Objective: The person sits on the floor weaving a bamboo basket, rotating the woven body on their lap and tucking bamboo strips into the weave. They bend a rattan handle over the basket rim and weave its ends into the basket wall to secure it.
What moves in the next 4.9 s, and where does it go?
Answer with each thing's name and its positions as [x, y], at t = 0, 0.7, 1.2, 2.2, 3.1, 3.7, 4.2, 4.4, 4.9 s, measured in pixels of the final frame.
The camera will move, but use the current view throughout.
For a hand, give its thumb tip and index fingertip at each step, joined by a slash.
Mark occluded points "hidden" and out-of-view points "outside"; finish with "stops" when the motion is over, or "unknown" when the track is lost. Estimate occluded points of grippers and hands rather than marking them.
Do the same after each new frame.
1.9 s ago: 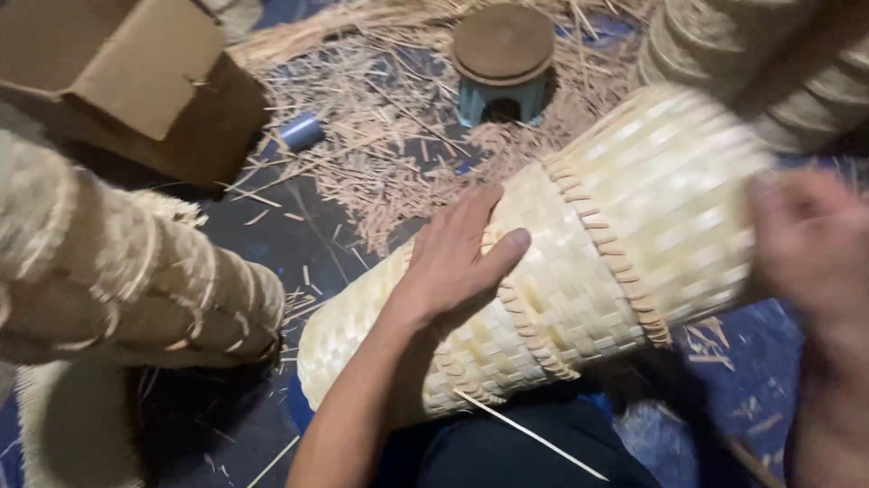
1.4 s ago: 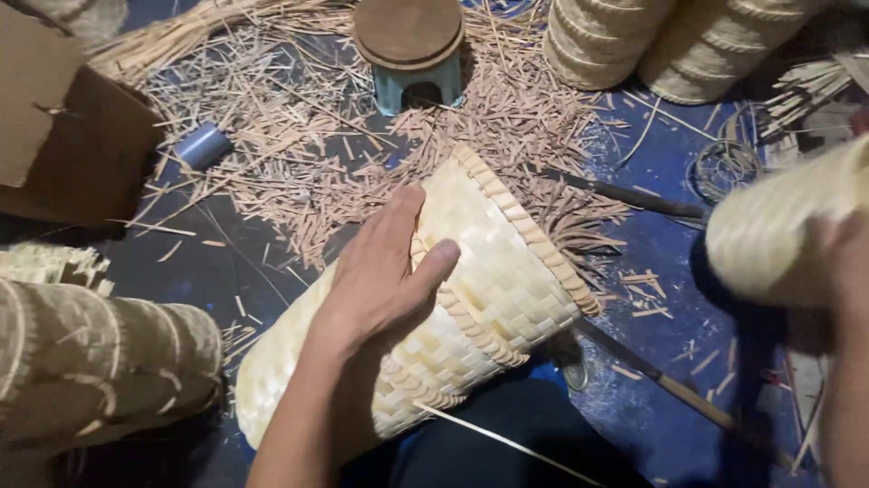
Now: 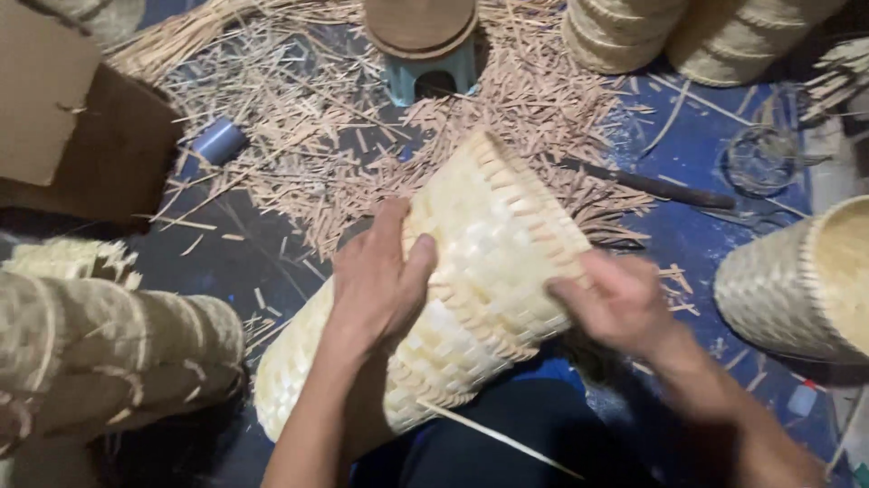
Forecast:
woven bamboo basket: [339, 366] [330, 388] [340, 383] [313, 372] [400, 317] [390, 341] [409, 293] [381, 326] [364, 359]
woven bamboo basket: [502, 237] [704, 95] [568, 180] stops
woven bamboo basket: [441, 332] [415, 309] [400, 302] [492, 86] [420, 142] stops
left hand: [426, 241]/[405, 204] [400, 294]/[355, 243] [375, 280]/[364, 247] [346, 369]/[309, 378] [293, 386]/[290, 355] [292, 388]/[303, 364] [330, 409]/[331, 374] [309, 395]/[319, 375] [253, 416]/[259, 390]
right hand: [552, 290]/[555, 277] [682, 111]/[699, 105] [478, 336]/[471, 320] [511, 85]/[528, 80] [457, 187]/[426, 233] [413, 284]/[384, 235] [495, 196]/[450, 213] [474, 269]/[442, 249] [449, 349]/[405, 287]

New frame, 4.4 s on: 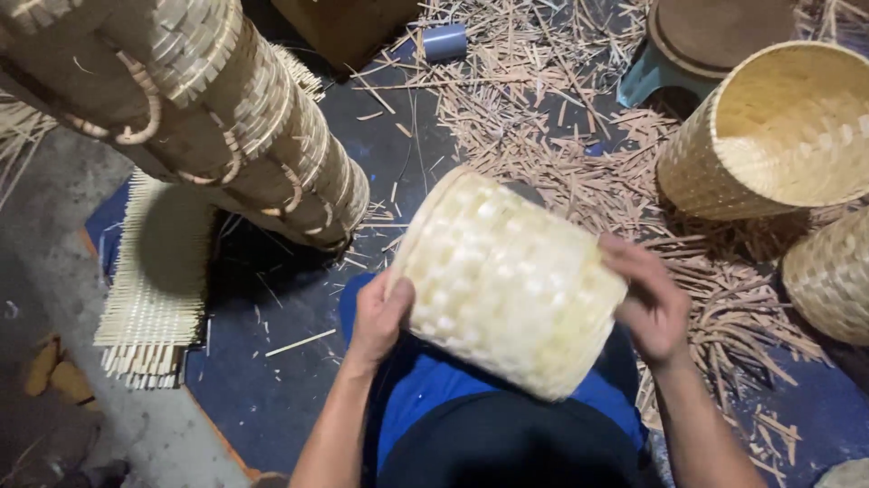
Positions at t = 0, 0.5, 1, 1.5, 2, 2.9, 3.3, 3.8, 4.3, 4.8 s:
woven bamboo basket: [505, 282] [479, 298] [490, 296] [501, 277] [486, 305] [483, 315] [432, 271] [450, 307] [462, 309] [430, 315]
curved rattan handle: hidden hidden hidden hidden hidden hidden hidden hidden [655, 297] [596, 264]
left hand: [406, 289]/[420, 279] [357, 272]/[370, 255] [390, 254]/[429, 243] [409, 274]/[419, 261] [394, 244]/[413, 249] [427, 209]/[434, 216] [366, 213]/[357, 217] [381, 246]/[372, 244] [403, 256]/[390, 257] [355, 270]/[345, 270]
right hand: [633, 299]/[615, 261] [580, 351]/[570, 270] [582, 329]/[579, 256] [586, 258]/[565, 217] [571, 300]/[550, 251] [582, 358]/[559, 293] [590, 381]/[590, 338] [658, 301]/[673, 300] [649, 305]/[663, 302] [602, 279]/[614, 276]

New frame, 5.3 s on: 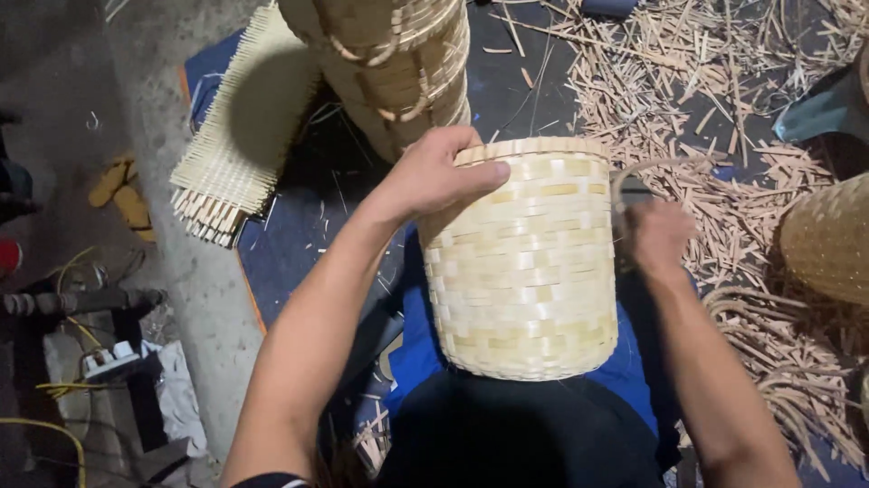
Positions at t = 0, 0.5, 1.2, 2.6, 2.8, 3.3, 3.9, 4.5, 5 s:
woven bamboo basket: [523, 258] [554, 281] [549, 283] [562, 268] [562, 270] [568, 264] [567, 256] [560, 244] [564, 249]
curved rattan handle: [645, 167] outside [613, 160] [618, 154] [616, 156] [645, 135] [652, 145] [628, 143] [622, 137]
left hand: [503, 172]/[478, 173] [568, 190]/[539, 181] [554, 222]/[528, 177] [534, 283]/[508, 246] [533, 285]/[508, 246] [544, 286]/[533, 260] [522, 305]/[522, 241] [528, 322]/[538, 273] [530, 325]/[541, 281]
right hand: [635, 217]/[638, 217] [844, 187]/[803, 153] [607, 170]/[610, 142] [603, 159]/[590, 141] [600, 161]/[591, 140] [642, 143]/[625, 131] [650, 151]/[631, 143] [638, 140]/[613, 128] [618, 140]/[603, 119]

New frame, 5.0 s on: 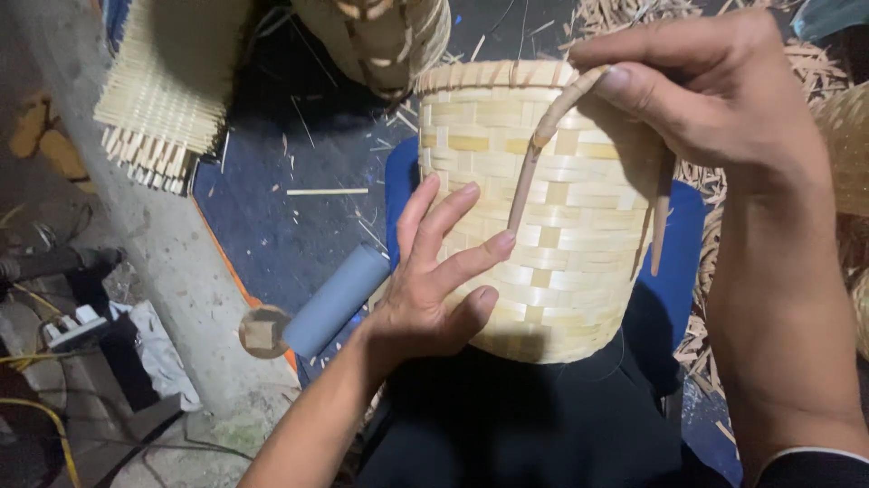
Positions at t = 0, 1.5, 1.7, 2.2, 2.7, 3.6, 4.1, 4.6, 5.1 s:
woven bamboo basket: [536, 210] [540, 233] [539, 233] [538, 229] [541, 232] [540, 232] [548, 235] [613, 224] [620, 230]
curved rattan handle: [611, 72] [610, 98] [609, 96] [608, 98] [612, 99] [618, 94] [656, 83] [853, 33] [720, 104]
left hand: [496, 298]/[509, 248] [497, 228]/[512, 193] [497, 229]/[512, 191] [509, 254]/[514, 189] [510, 256]/[518, 193] [514, 251]/[513, 192] [542, 239]/[527, 189] [629, 234]/[628, 166] [632, 227]/[623, 163]
right hand: [605, 75]/[589, 47] [612, 102]/[590, 77] [613, 102]/[591, 80] [613, 101]/[596, 75] [617, 99]/[597, 74] [615, 102]/[596, 76] [663, 85]/[639, 69] [867, 38]/[839, 39] [738, 106]/[718, 116]

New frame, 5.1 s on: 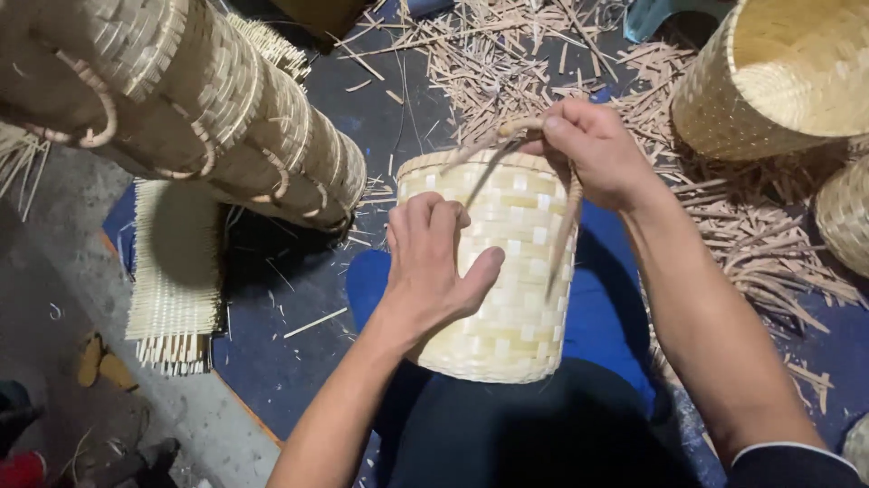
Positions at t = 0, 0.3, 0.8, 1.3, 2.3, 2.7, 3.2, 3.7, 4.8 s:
woven bamboo basket: [489, 264] [482, 268] [474, 271] [474, 273] [470, 266] [469, 271] [466, 271] [464, 272] [451, 287]
curved rattan handle: [536, 125] [562, 98] [539, 93] [543, 89] [520, 114] [498, 121] [496, 122] [486, 141] [457, 191]
left hand: [496, 258]/[464, 214] [492, 262]/[452, 227] [491, 270]/[445, 234] [495, 270]/[449, 235] [484, 291]/[439, 252] [479, 301]/[442, 274] [487, 301]/[442, 273] [488, 300]/[438, 272] [415, 197]/[410, 190]
right hand: [549, 121]/[542, 133] [560, 102]/[543, 109] [538, 95]/[530, 88] [553, 85]/[544, 86] [521, 119]/[513, 108] [497, 129]/[489, 120] [493, 134]/[485, 127] [487, 150]/[478, 145] [462, 204]/[450, 190]

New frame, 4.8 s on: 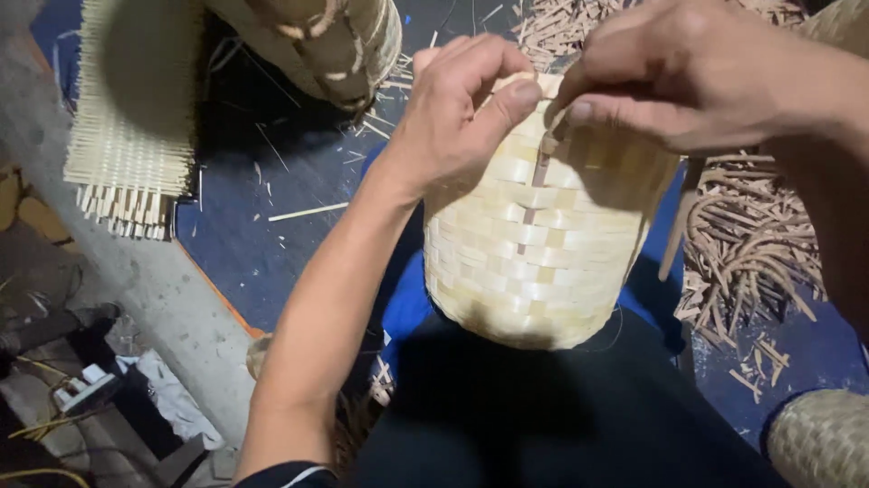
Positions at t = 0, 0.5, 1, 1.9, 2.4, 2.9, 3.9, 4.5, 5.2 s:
woven bamboo basket: [539, 217] [518, 215] [538, 206] [532, 206] [535, 219] [541, 221] [579, 221] [595, 234] [571, 213]
curved rattan handle: [584, 102] [562, 70] [556, 69] [555, 55] [526, 45] [525, 46] [577, 79] [607, 110] [577, 96]
left hand: [537, 94]/[524, 84] [479, 102]/[464, 85] [517, 63]/[532, 61] [504, 35]/[517, 44] [470, 22]/[525, 61] [456, 26]/[516, 62] [554, 41]/[567, 86] [609, 71]/[601, 101] [577, 57]/[551, 85]
right hand: [588, 119]/[571, 99] [604, 161]/[570, 68] [560, 180]/[550, 71] [567, 141]/[583, 112] [555, 82]/[570, 70] [554, 76]/[576, 66] [579, 111]/[618, 130] [595, 140]/[628, 162] [581, 109]/[619, 136]

